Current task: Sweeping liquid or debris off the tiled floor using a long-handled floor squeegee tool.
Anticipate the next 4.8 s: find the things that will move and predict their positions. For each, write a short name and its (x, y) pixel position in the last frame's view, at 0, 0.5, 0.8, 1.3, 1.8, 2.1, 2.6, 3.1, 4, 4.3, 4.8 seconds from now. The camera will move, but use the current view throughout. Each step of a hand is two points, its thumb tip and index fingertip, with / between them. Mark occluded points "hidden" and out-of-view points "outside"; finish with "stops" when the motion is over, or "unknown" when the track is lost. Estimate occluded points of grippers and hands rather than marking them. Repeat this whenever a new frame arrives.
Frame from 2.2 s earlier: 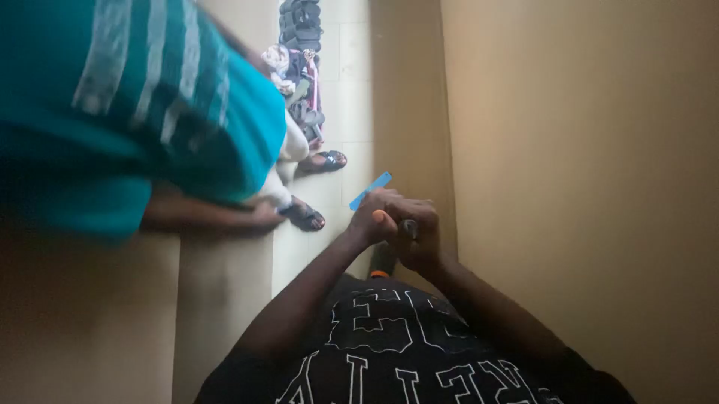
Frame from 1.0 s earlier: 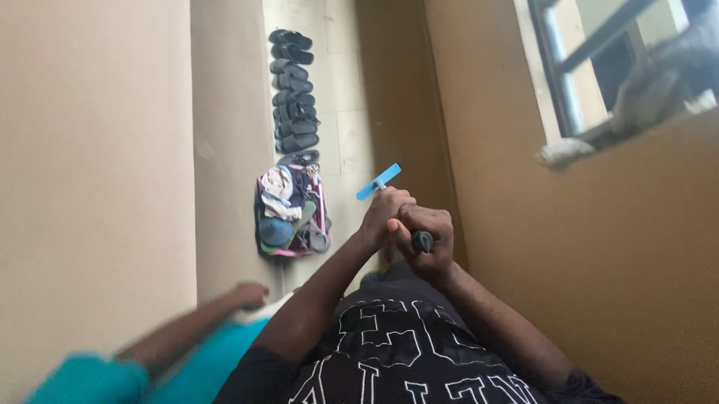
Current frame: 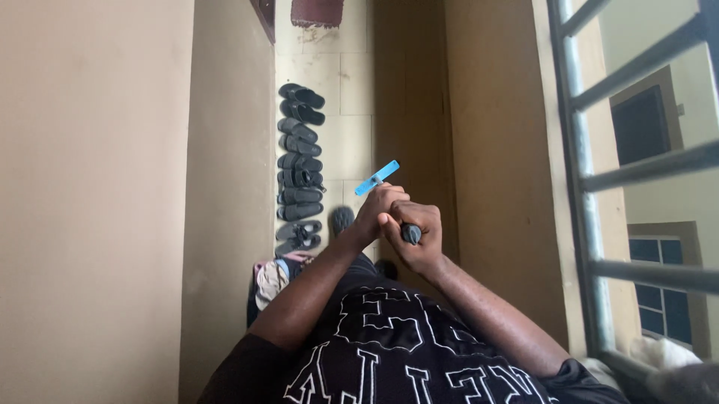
long-handled broom with blue head: (381, 184) (348, 67) (338, 11) outside outside outside outside outside outside outside outside
dark red doormat: (317, 12) (317, 12) (317, 12) (317, 12) (317, 12) (317, 12) (317, 12) outside outside stops
left hand: (411, 216)/(393, 210) (382, 113)/(370, 109) (368, 69)/(357, 63) (381, 2)/(369, 3) outside outside outside outside (349, 15)/(349, 19) (364, 9)/(352, 16) (378, 2)/(368, 1)
right hand: (381, 215)/(400, 231) (346, 71)/(364, 93) (329, 3)/(344, 28) outside outside outside outside outside outside outside outside

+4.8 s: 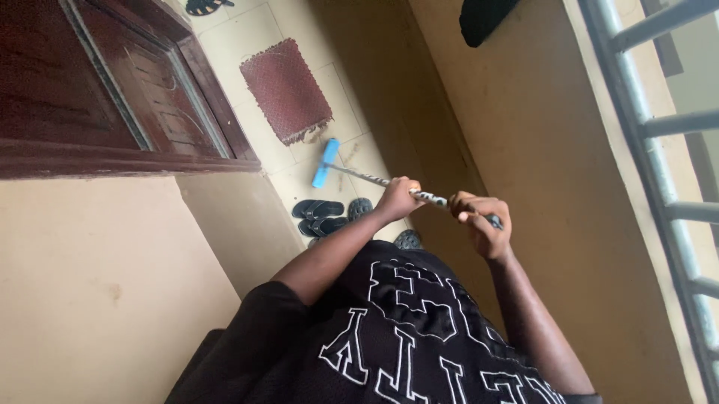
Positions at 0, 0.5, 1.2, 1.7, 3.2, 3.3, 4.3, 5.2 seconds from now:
long-handled broom with blue head: (380, 182) (359, 174) (342, 162) (335, 173) (351, 193) (359, 194) (384, 215) (421, 207)
dark red doormat: (286, 92) (286, 92) (311, 91) (293, 91) (314, 114) stops
left hand: (427, 200)/(414, 199) (398, 182)/(382, 188) (374, 174)/(365, 177) (366, 189)/(367, 185) (387, 197)/(379, 201) (395, 199)/(386, 203) (408, 218)/(402, 219) (440, 219)/(430, 221)
right hand: (463, 219)/(473, 226) (408, 207)/(409, 210) (393, 200)/(389, 206) (400, 210)/(391, 210) (416, 219)/(413, 227) (422, 221)/(420, 228) (444, 260)/(441, 262) (479, 265)/(476, 269)

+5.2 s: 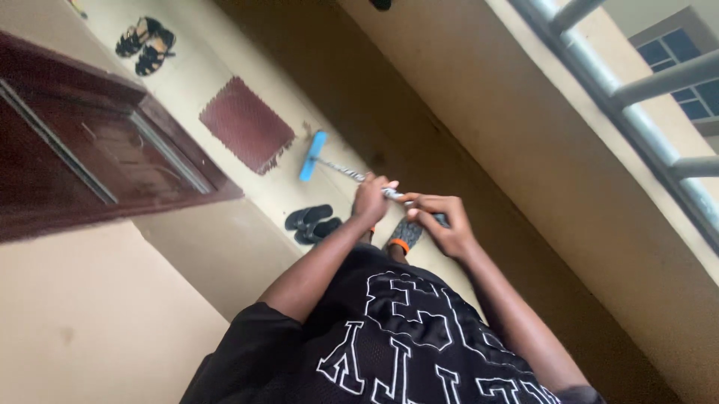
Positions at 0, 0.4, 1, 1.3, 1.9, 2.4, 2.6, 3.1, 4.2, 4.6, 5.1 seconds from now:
long-handled broom with blue head: (358, 177) (360, 171) (337, 143) (340, 152) (337, 157) (346, 153) (359, 153) (356, 144) (371, 140) (381, 153) (419, 162)
left hand: (395, 184)/(387, 190) (401, 179)/(392, 186) (381, 162)/(371, 165) (380, 169)/(371, 171) (371, 173)/(365, 173) (386, 168)/(377, 170) (402, 171)/(394, 171) (403, 163)/(395, 162) (409, 170)/(400, 168) (417, 189)/(406, 182) (438, 198)/(444, 191)
right hand: (412, 214)/(413, 219) (404, 195)/(399, 192) (386, 182)/(381, 187) (383, 184)/(382, 188) (376, 188)/(374, 193) (392, 184)/(390, 189) (417, 186)/(412, 191) (432, 182)/(435, 196) (422, 195)/(416, 196) (422, 201)/(419, 203) (471, 218)/(460, 227)

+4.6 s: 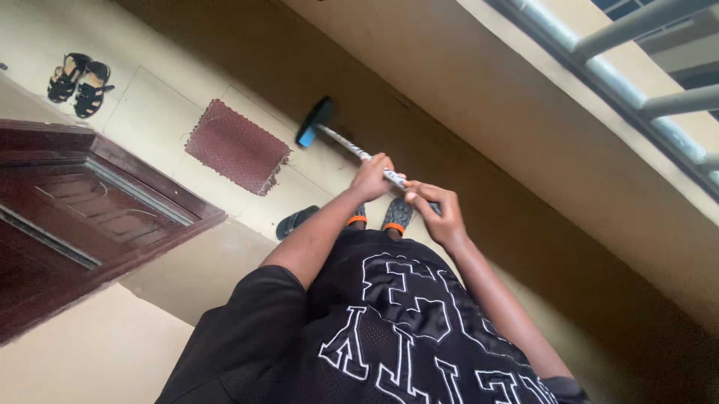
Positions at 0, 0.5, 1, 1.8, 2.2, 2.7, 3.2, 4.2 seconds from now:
long-handled broom with blue head: (358, 153) (399, 156) (356, 135) (444, 152) (416, 138) (472, 175) (456, 174) (481, 214)
left hand: (401, 178)/(389, 173) (425, 186)/(429, 177) (375, 164)/(379, 154) (440, 179)/(453, 169) (418, 163)/(422, 151) (469, 203)/(474, 194) (463, 205)/(473, 194) (488, 237)/(496, 229)
right hand: (412, 198)/(408, 199) (464, 209)/(456, 219) (409, 185)/(405, 188) (501, 206)/(492, 209) (456, 188)/(455, 187) (525, 222)/(513, 224) (539, 236)/(518, 239) (567, 273)/(549, 278)

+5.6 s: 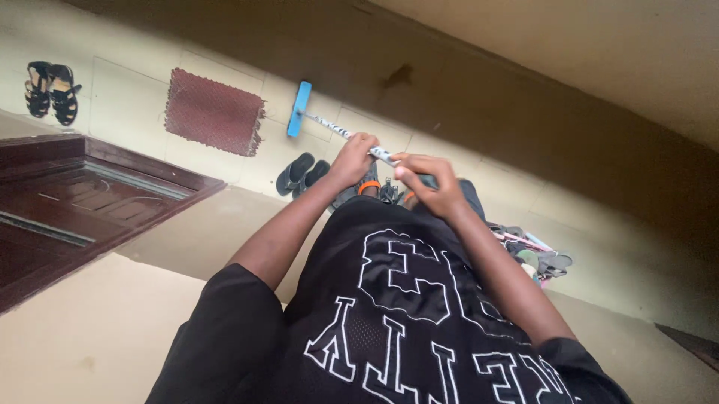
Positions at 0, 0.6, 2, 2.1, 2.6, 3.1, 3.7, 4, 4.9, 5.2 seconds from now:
long-handled broom with blue head: (343, 132) (446, 158) (505, 195) (484, 186) (467, 174) (490, 176) (442, 141) (479, 136) (449, 121) (459, 103)
left hand: (374, 156)/(377, 146) (462, 178)/(462, 170) (504, 208)/(513, 200) (483, 200)/(492, 191) (470, 184)/(474, 176) (491, 188)/(503, 177) (455, 152)/(458, 149) (499, 160)/(497, 153) (478, 147)/(474, 140) (480, 136)/(482, 126)
right hand: (399, 171)/(396, 178) (498, 196)/(497, 199) (585, 248)/(570, 252) (565, 242)/(551, 245) (532, 219)/(523, 220) (574, 231)/(558, 236) (504, 172)/(496, 175) (540, 172)/(528, 180) (517, 147)/(507, 154) (538, 149)/(528, 158)

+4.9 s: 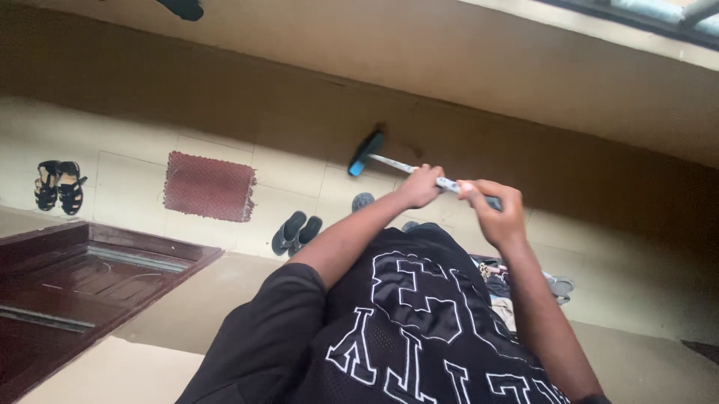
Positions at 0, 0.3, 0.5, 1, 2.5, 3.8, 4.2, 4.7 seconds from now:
long-handled broom with blue head: (410, 169) (412, 155) (387, 135) (446, 142) (426, 104) (415, 105) (398, 119) (518, 147)
left hand: (444, 187)/(440, 181) (441, 179)/(442, 170) (416, 157)/(415, 148) (458, 163)/(463, 153) (460, 138)/(464, 130) (439, 134)/(443, 132) (417, 142)/(420, 138) (521, 170)/(526, 164)
right hand: (466, 187)/(460, 194) (478, 189)/(474, 198) (450, 167)/(443, 170) (516, 158)/(506, 162) (501, 104)/(488, 126) (475, 109)/(461, 127) (467, 132)/(459, 145) (596, 170)/(581, 177)

